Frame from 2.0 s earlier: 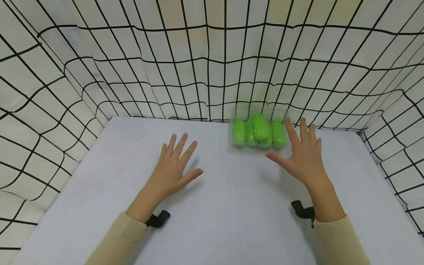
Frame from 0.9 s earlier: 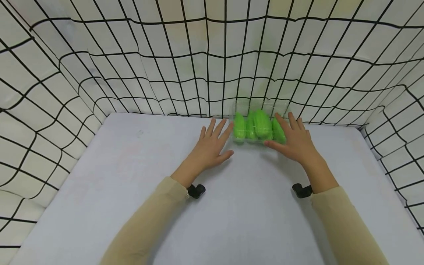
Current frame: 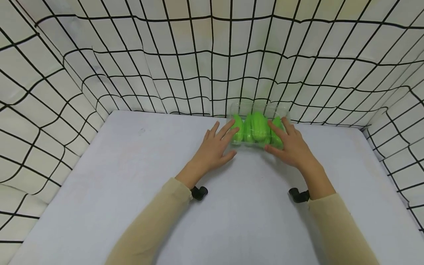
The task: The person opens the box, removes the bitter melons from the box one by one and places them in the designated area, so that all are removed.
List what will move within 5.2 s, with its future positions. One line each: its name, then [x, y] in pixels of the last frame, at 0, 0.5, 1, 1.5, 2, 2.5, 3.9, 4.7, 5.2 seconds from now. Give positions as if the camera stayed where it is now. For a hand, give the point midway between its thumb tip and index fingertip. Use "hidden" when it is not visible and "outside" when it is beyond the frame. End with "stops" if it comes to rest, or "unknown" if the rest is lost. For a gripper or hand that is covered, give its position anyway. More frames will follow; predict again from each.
clear plastic clamshell box: [258, 127] [256, 129] [253, 131] [251, 134] [248, 138] [244, 142] [237, 152] [236, 152] [235, 157]
green bitter melon: [259, 127] [257, 129] [255, 131] [252, 134] [248, 138] [245, 143] [236, 152] [235, 152] [236, 158]
right hand: [258, 134] [256, 138] [254, 140] [251, 143] [249, 148] [247, 152] [237, 163] [237, 164] [239, 169]

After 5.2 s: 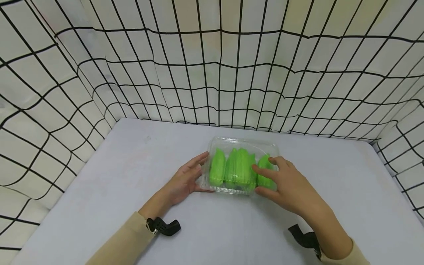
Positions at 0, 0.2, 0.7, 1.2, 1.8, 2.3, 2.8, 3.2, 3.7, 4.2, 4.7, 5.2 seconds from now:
right hand: [245, 178] [246, 179] [264, 159] [269, 156] [266, 161] [265, 158] [264, 161] [263, 160] [266, 155] [265, 153] [251, 171] [249, 171]

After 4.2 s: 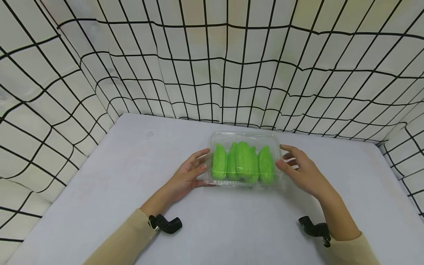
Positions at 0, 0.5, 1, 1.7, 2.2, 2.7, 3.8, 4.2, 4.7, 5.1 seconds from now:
left hand: [200, 157] [200, 157] [201, 160] [202, 161] [202, 161] [202, 161] [202, 164] stops
right hand: [269, 153] [254, 170] [253, 171] stops

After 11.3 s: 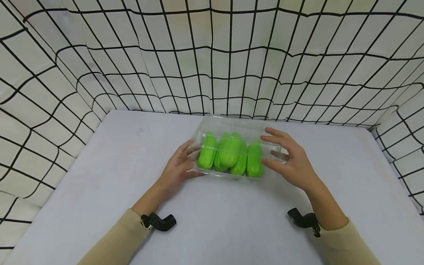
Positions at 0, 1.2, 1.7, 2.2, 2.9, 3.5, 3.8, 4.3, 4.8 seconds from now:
green bitter melon: [231, 150] [238, 162] stops
left hand: [187, 151] [195, 156] stops
right hand: [253, 149] [273, 132] [274, 131] [272, 132] [270, 133] [269, 135] [268, 135] [267, 136] [264, 137]

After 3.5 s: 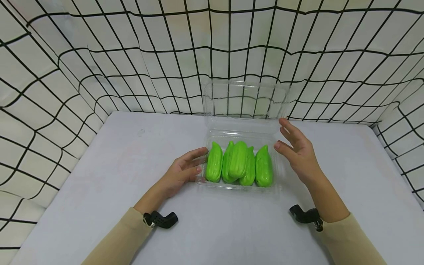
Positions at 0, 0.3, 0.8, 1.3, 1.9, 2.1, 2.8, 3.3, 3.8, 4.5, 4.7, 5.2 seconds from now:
right hand: [269, 133] [269, 133] [268, 134] [265, 135] [255, 142] [249, 147] [239, 158] [238, 159] [236, 160] unknown

